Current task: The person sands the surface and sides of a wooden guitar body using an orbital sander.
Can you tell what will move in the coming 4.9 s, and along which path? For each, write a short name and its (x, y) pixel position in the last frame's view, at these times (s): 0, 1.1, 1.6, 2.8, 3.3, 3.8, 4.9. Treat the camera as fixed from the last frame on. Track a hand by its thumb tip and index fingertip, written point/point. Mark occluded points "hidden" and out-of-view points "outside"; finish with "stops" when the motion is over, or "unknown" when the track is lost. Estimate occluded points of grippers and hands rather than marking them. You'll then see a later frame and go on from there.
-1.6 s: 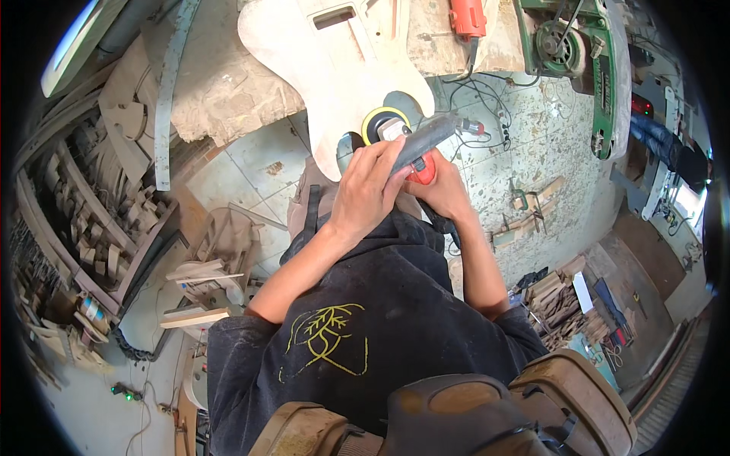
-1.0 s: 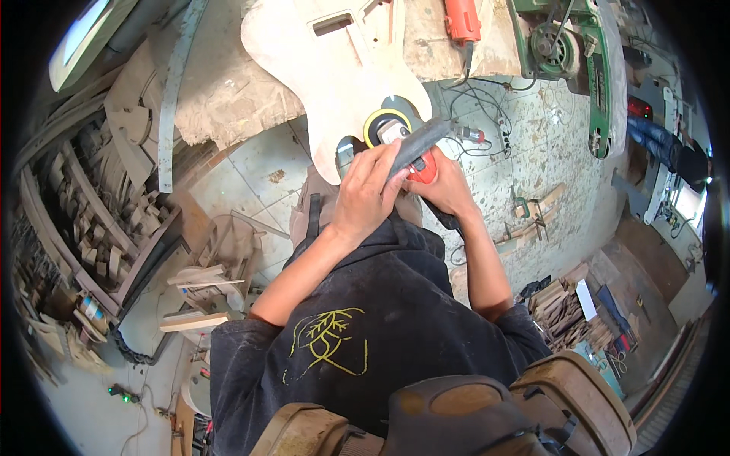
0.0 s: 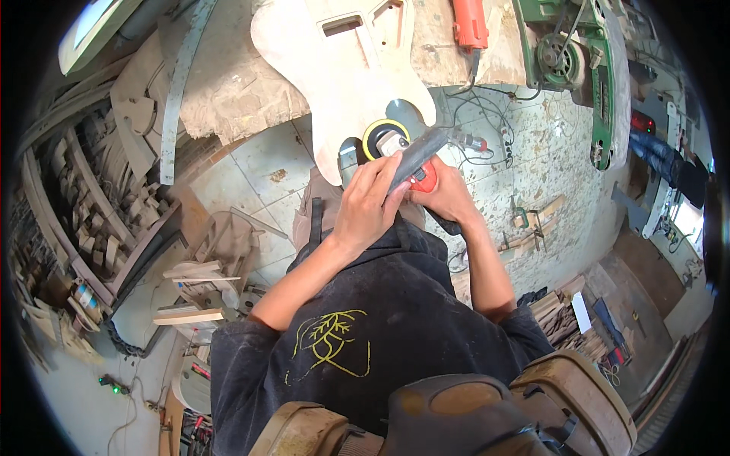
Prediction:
red orbital sander with yellow pad and dark handle: (408, 157) (394, 151) (390, 160) (388, 169) (388, 166) (393, 161) (397, 145)
left hand: (404, 184)/(399, 152) (391, 185)/(383, 154) (384, 190)/(377, 160) (380, 199)/(375, 170) (378, 196)/(373, 166) (384, 192)/(379, 161) (391, 173)/(385, 142)
right hand: (408, 191)/(421, 159) (397, 191)/(410, 156) (390, 195)/(405, 162) (387, 203)/(404, 167) (386, 200)/(404, 168) (392, 195)/(410, 163) (398, 181)/(413, 150)

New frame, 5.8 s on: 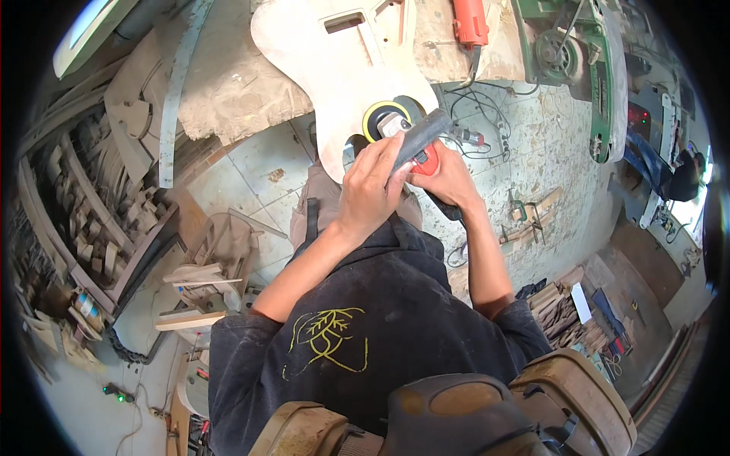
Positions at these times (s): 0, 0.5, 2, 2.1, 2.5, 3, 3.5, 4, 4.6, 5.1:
left hand: (406, 166)/(401, 135) (412, 164)/(409, 132) (419, 162)/(417, 129) (418, 165)/(417, 131) (419, 161)/(417, 127) (414, 161)/(409, 129) (410, 164)/(404, 131) (406, 164)/(399, 132) (401, 175)/(392, 141) (401, 178)/(392, 144)

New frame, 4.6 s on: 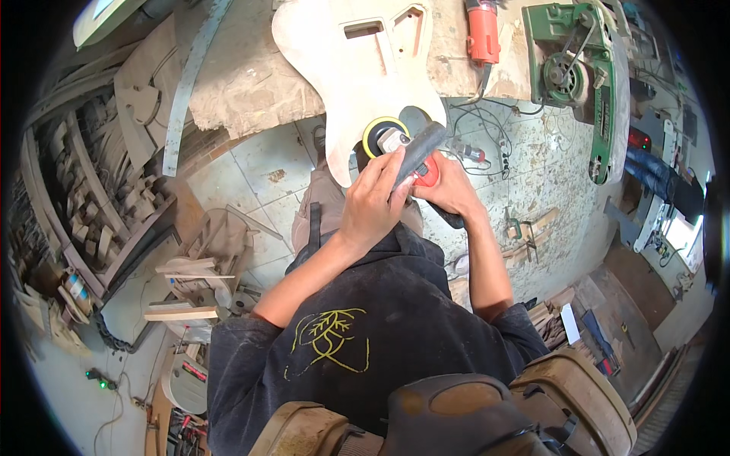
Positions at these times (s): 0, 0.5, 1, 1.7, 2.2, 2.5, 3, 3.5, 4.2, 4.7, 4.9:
left hand: (406, 183)/(400, 149) (406, 185)/(400, 152) (403, 186)/(398, 154) (398, 183)/(391, 152) (395, 182)/(391, 149) (401, 183)/(398, 149) (409, 177)/(405, 145) (414, 172)/(412, 139) stops

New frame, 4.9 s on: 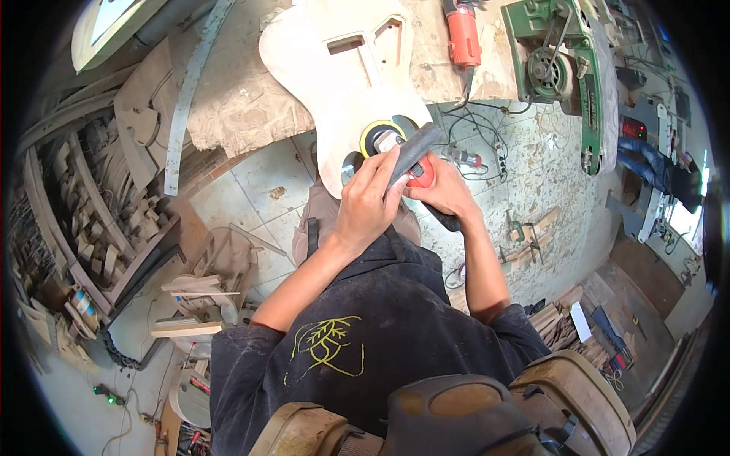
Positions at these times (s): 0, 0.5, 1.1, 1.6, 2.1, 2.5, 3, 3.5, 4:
red orbital sander with yellow pad and dark handle: (405, 153) (411, 146) (405, 149) (393, 155) (389, 163) (388, 160) (389, 158) (388, 168) (385, 169)
left hand: (401, 179)/(396, 148) (409, 173)/(405, 143) (404, 176)/(398, 145) (390, 186)/(382, 156) (383, 196)/(377, 164) (383, 193)/(376, 161) (384, 187)/(378, 157) (381, 200)/(375, 168) (377, 199)/(372, 169)
right hand: (407, 190)/(418, 164) (412, 185)/(423, 161) (408, 187)/(418, 159) (400, 193)/(411, 162) (396, 198)/(407, 167) (394, 198)/(407, 165) (394, 196)/(407, 163) (391, 204)/(406, 173) (388, 204)/(402, 173)

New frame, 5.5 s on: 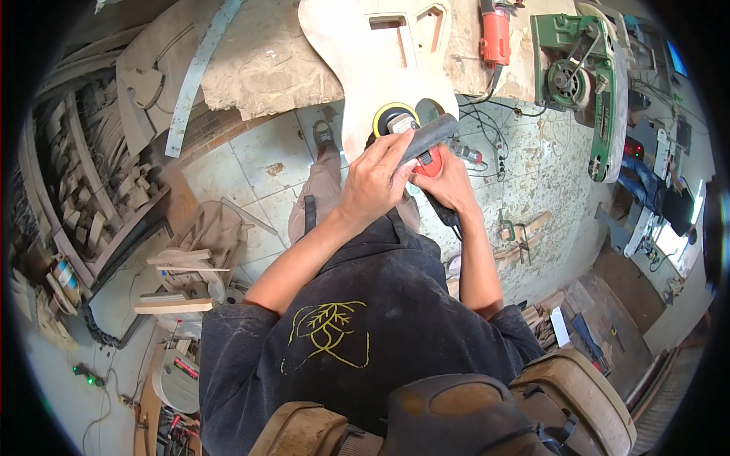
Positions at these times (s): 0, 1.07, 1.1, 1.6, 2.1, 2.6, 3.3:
red orbital sander with yellow pad and dark handle: (415, 138) (414, 153) (414, 153) (411, 152) (411, 151) (411, 151) (411, 143)
left hand: (408, 166)/(410, 133) (409, 178)/(409, 149) (409, 179)/(410, 150) (404, 178)/(405, 147) (407, 178)/(406, 148) (406, 176)/(405, 146) (407, 170)/(406, 139)

